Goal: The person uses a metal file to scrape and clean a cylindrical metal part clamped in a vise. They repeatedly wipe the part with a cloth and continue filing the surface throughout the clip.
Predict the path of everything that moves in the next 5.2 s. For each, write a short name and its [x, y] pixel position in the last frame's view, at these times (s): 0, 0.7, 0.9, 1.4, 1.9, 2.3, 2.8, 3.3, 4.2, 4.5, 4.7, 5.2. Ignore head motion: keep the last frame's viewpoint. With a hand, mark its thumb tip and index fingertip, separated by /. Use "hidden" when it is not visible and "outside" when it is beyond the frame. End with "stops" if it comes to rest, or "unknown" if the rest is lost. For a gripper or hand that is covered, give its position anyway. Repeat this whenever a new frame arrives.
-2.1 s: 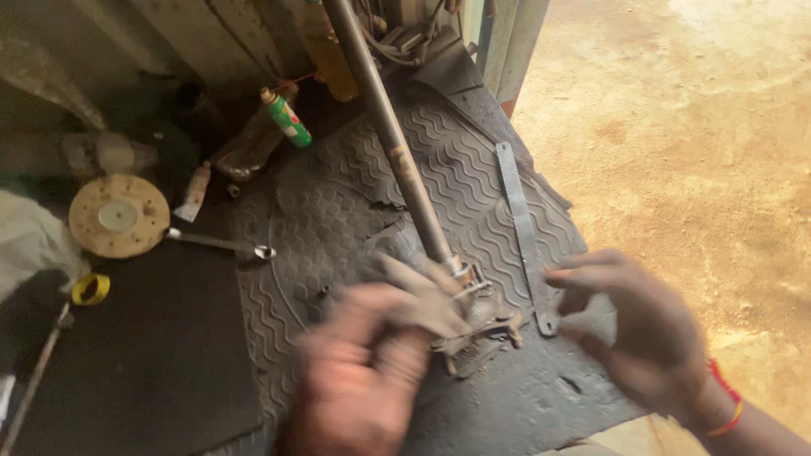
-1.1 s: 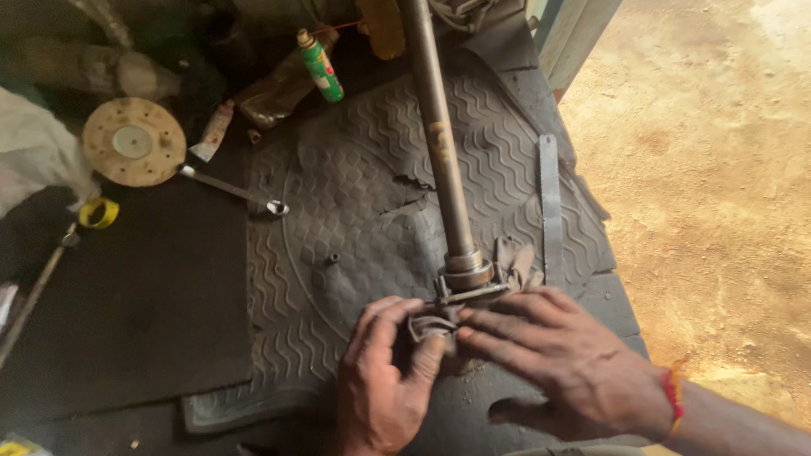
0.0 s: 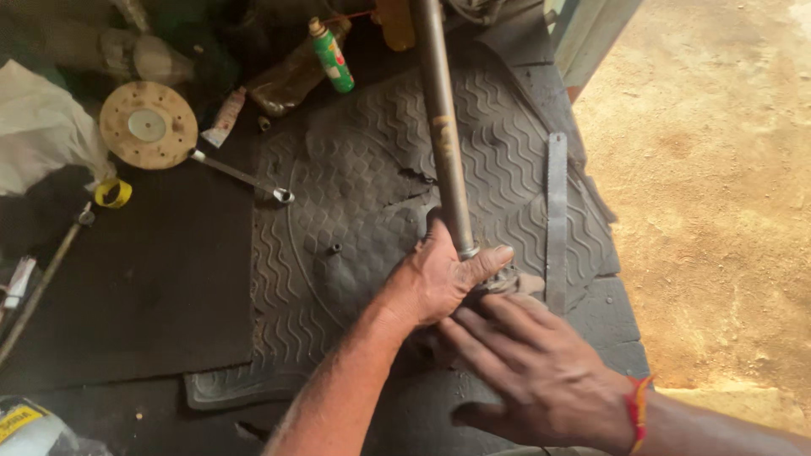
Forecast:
dirty grey cloth rag: [488, 294] [470, 319] [475, 305] [503, 292] [464, 325] [458, 320] [443, 302] [476, 299] [484, 286] [486, 289] [461, 293] [472, 298]
steel axle shaft with flanged hub: [449, 171] [456, 165] [453, 166] [455, 163] [451, 165] [458, 160] [456, 153] [456, 153] [454, 159] [455, 156] [459, 156] [452, 161]
left hand: [506, 256]/[460, 222] [510, 257]/[471, 206] [504, 257]/[463, 201] [505, 259]/[469, 204] [503, 259]/[470, 210] [468, 273]/[412, 224] [397, 336]/[396, 326] [522, 354]/[509, 327] [539, 418]/[489, 303] [515, 408]/[476, 297] [475, 398]/[437, 297] [445, 402]/[454, 290]
right hand: [462, 421]/[451, 317] [497, 385]/[489, 301] [480, 413]/[469, 315] [451, 413]/[439, 314] [504, 373]/[507, 287] [485, 387]/[480, 302] [449, 398]/[435, 304] [503, 360]/[508, 306] [495, 369]/[482, 283] [501, 360]/[502, 298] [482, 385]/[477, 302] [442, 395]/[412, 309]

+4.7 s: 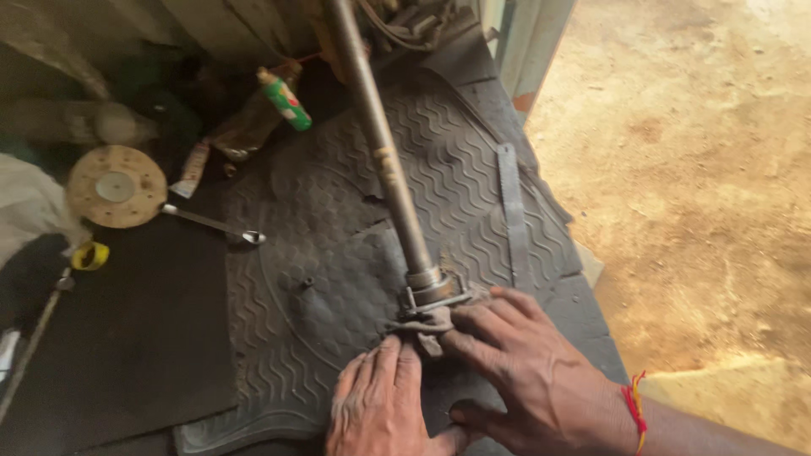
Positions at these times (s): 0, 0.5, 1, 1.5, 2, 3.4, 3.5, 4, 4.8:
dirty grey cloth rag: [431, 324] [441, 328] [446, 317] [441, 334] [441, 331] [384, 355] [377, 358] [550, 323] [493, 310]
steel axle shaft with flanged hub: [397, 196] [389, 204] [410, 192] [396, 200] [394, 192] [394, 202] [394, 202] [394, 202] [393, 180]
left hand: [463, 428]/[412, 330] [427, 443]/[424, 323] [428, 422]/[392, 306] [491, 423]/[406, 327] [488, 406]/[426, 327] [381, 421]/[364, 371] [301, 409]/[305, 382] [407, 429]/[376, 357] [409, 150]/[390, 169]
right hand: [460, 419]/[442, 335] [427, 433]/[383, 351] [428, 416]/[393, 341] [466, 401]/[464, 319] [459, 376]/[459, 321] [423, 454]/[382, 371] outside/[341, 379] [567, 340]/[535, 303] [470, 387]/[438, 356]

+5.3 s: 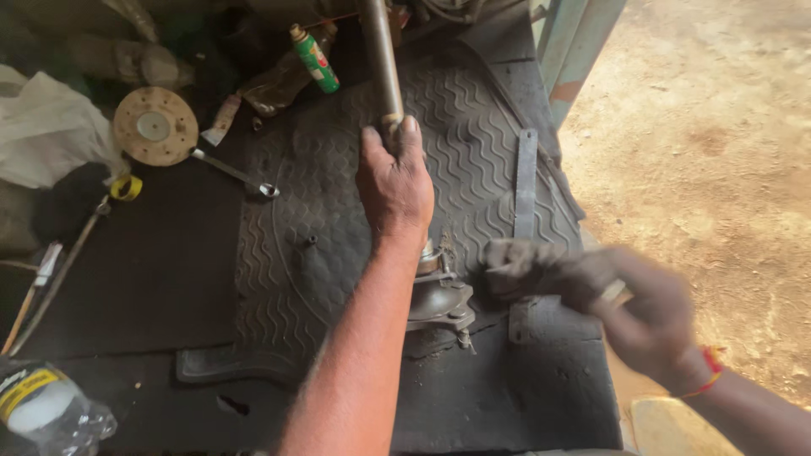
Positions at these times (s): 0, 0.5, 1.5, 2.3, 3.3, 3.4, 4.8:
dirty grey cloth rag: [532, 269] [475, 290] [521, 262] [570, 255] [449, 270] [452, 267] [594, 201]
steel axle shaft with flanged hub: [397, 142] [404, 140] [384, 140] [390, 149] [368, 159] [371, 156] [396, 134]
left hand: [408, 117]/[400, 135] [409, 117]/[413, 140] [362, 94]/[425, 101] [414, 268]/[407, 243] [409, 259]/[394, 241] [411, 254]/[399, 237] [411, 237]/[373, 196]
right hand: [578, 297]/[561, 284] [483, 318]/[467, 316] [533, 281]/[529, 253] [628, 241]/[588, 247] [370, 357]/[346, 310] [383, 355]/[352, 305] [657, 175]/[631, 195]

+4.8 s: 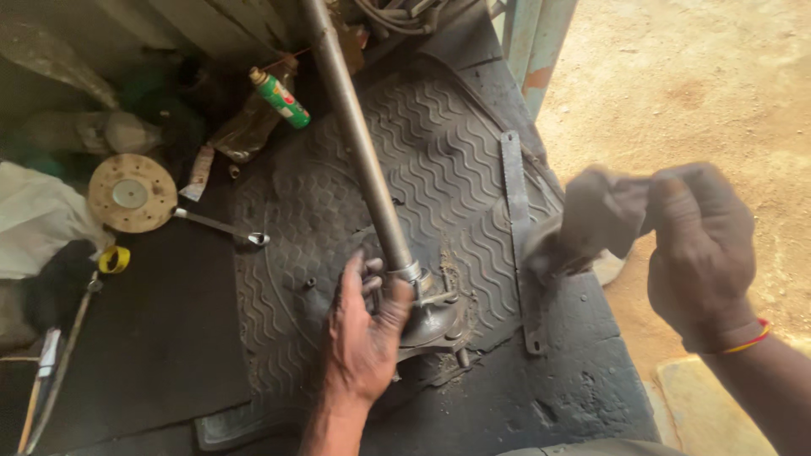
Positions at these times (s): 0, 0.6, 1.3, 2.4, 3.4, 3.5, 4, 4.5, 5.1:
dirty grey cloth rag: [596, 218] [502, 274] [499, 280] [480, 287] [469, 313] [463, 329] [722, 189] [632, 277] [455, 362]
steel axle shaft with flanged hub: [374, 187] [369, 202] [368, 204] [366, 206] [376, 206] [373, 208] [381, 201] [384, 208] [378, 206]
left hand: [409, 287]/[362, 243] [435, 293]/[369, 264] [406, 283]/[389, 277] [401, 283]/[380, 277] [405, 283]/[378, 272] [403, 283]/[376, 272] [411, 280]/[373, 266] [414, 281]/[381, 266] [405, 278]/[415, 272]
right hand: [659, 185]/[633, 207] [452, 380]/[443, 315] [468, 418]/[437, 313] [436, 388]/[443, 329] [448, 327]/[444, 317] [462, 335]/[449, 323] [656, 194]/[652, 208] [633, 254]/[611, 240] [466, 389]/[429, 379]

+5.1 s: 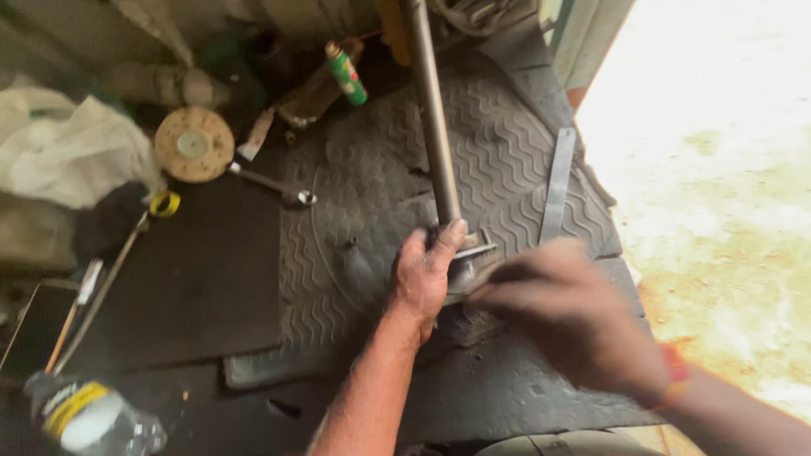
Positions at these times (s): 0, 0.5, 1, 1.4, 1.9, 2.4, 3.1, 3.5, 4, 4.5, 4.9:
dirty grey cloth rag: [507, 289] [556, 318] [483, 263] [566, 254] [500, 253] [576, 269] [530, 270] [477, 259] [510, 254] [496, 241] [493, 242]
steel axle shaft with flanged hub: [440, 158] [443, 160] [448, 148] [443, 142] [438, 139] [452, 141] [456, 140] [454, 141] [474, 138] [456, 147] [443, 139]
left hand: [458, 223]/[460, 229] [456, 221]/[466, 227] [455, 224]/[466, 230] [465, 254]/[442, 223] [461, 254]/[437, 225] [467, 251]/[452, 224] [461, 250]/[452, 222] [451, 255]/[440, 225] [478, 249]/[455, 219] [457, 247]/[442, 235] [438, 239]/[421, 206]
right hand: [513, 317]/[483, 300] [549, 307]/[545, 298] [480, 305]/[462, 287] [598, 265]/[569, 220] [494, 271]/[491, 262] [641, 256]/[607, 246] [540, 244]/[524, 250] [482, 285]/[479, 245] [540, 278]/[519, 246] [444, 353]/[450, 267] [415, 352]/[427, 262]

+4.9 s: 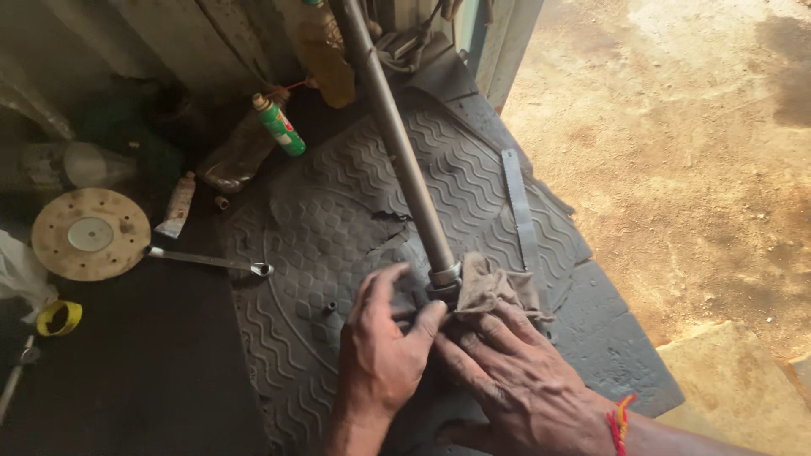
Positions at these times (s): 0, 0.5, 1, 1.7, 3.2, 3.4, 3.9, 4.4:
dirty grey cloth rag: [494, 291] [482, 293] [473, 295] [464, 289] [476, 292] [468, 289] [471, 304] [455, 332]
steel axle shaft with flanged hub: [417, 196] [426, 210] [431, 204] [415, 196] [426, 202] [426, 201] [418, 214] [443, 221]
left hand: [438, 301]/[407, 269] [459, 348]/[433, 319] [487, 327]/[463, 303] [460, 305]/[459, 289] [519, 373]/[453, 311] [496, 324]/[474, 287] [557, 419]/[440, 335] [562, 453]/[440, 335]
right hand: [446, 435]/[436, 331] [478, 411]/[453, 347] [486, 380]/[483, 311] [469, 400]/[472, 311] [478, 357]/[458, 302] [471, 405]/[464, 301] [478, 377]/[447, 325] [512, 416]/[477, 382]

